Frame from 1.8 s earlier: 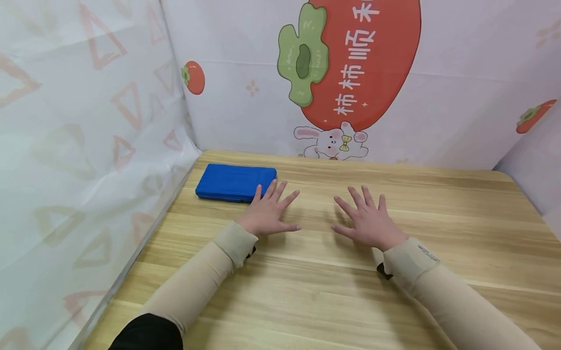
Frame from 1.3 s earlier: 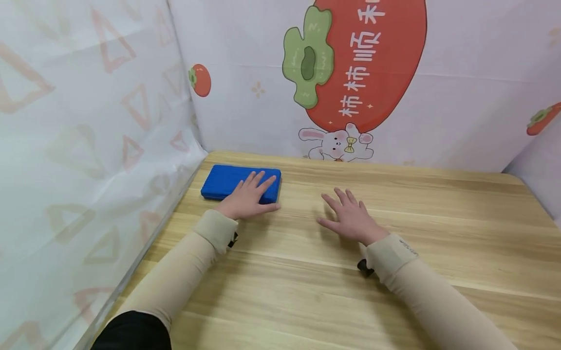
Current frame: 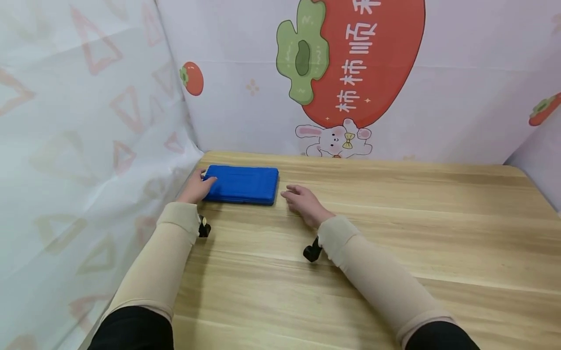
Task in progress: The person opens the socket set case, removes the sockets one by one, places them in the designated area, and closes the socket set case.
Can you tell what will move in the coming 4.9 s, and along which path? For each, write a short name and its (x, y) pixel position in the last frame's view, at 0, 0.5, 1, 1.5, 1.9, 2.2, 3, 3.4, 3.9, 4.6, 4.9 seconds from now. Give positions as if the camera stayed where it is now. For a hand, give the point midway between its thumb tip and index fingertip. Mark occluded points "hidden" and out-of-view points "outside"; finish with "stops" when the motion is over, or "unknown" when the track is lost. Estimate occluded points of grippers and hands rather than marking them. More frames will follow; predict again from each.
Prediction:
blue plastic socket set case: (240, 184) (239, 184) (251, 187) (272, 190) (283, 192) (292, 193) (311, 196) (316, 197) stops
left hand: (207, 172) (202, 178) (214, 183) (234, 187) (244, 187) (254, 188) (273, 189) (277, 190) (293, 186) (306, 196) (307, 195)
right hand: (284, 190) (275, 190) (288, 193) (310, 197) (323, 198) (334, 200) (354, 204) (359, 205) (362, 220) (325, 222) (323, 220)

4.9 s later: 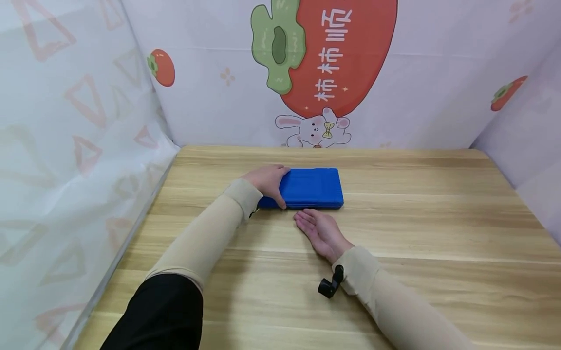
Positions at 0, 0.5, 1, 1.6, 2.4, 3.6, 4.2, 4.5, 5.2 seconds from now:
left hand: (289, 187) (290, 185) (290, 184) (289, 186) (280, 194) (278, 171) (272, 152) (266, 149) (258, 152)
right hand: (306, 211) (309, 207) (309, 204) (306, 206) (308, 201) (324, 190) (325, 220) (324, 225) (325, 228)

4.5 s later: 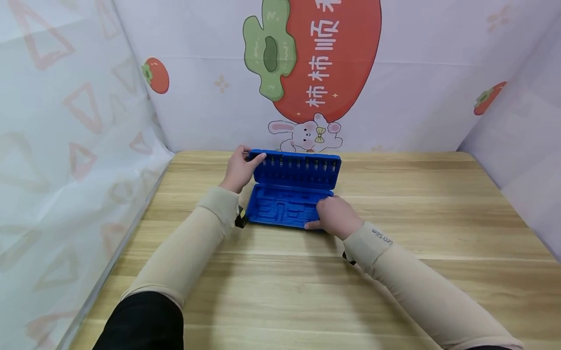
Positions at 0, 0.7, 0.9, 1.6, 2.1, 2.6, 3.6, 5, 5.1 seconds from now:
blue plastic socket set case: (292, 190) (291, 189) (290, 192) (289, 197) (289, 199) stops
left hand: (259, 153) (251, 156) (251, 159) (252, 166) (256, 172) (271, 212) (272, 214) (271, 217) unknown

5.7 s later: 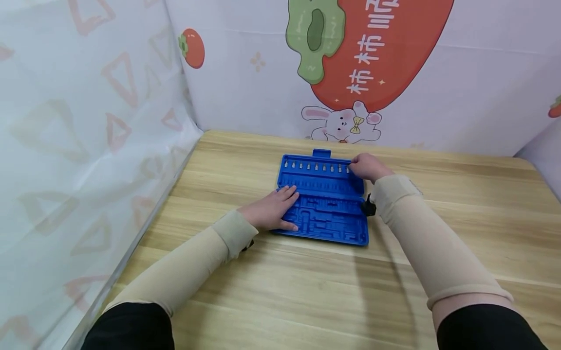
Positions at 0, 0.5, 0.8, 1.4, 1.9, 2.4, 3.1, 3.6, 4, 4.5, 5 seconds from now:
small silver bit socket: (357, 167) (357, 167) (356, 170) (357, 170) (357, 171) (359, 166) (373, 173) stops
right hand: (351, 167) (353, 161) (357, 158) (359, 164) (358, 166) (363, 158) (375, 168) (374, 170) stops

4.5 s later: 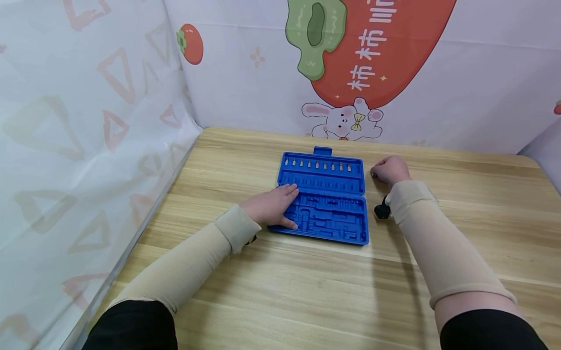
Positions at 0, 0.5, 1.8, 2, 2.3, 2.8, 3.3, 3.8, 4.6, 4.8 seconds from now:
right hand: (374, 172) (375, 172) (375, 171) (376, 170) (379, 166) (356, 158) (355, 160) stops

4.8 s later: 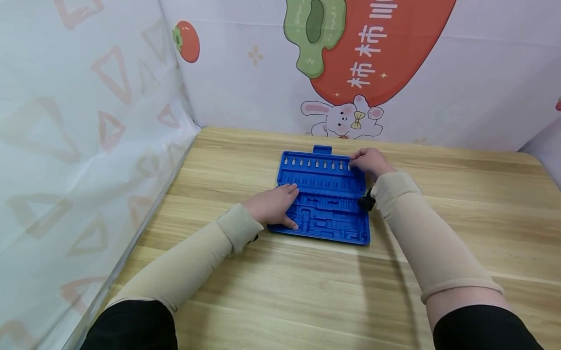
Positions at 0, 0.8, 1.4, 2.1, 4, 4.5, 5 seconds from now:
small silver bit socket: (350, 166) (352, 165) (370, 160) (384, 171) (379, 172) hidden hidden
right hand: (353, 162) (356, 161) (372, 154) (384, 165) unknown

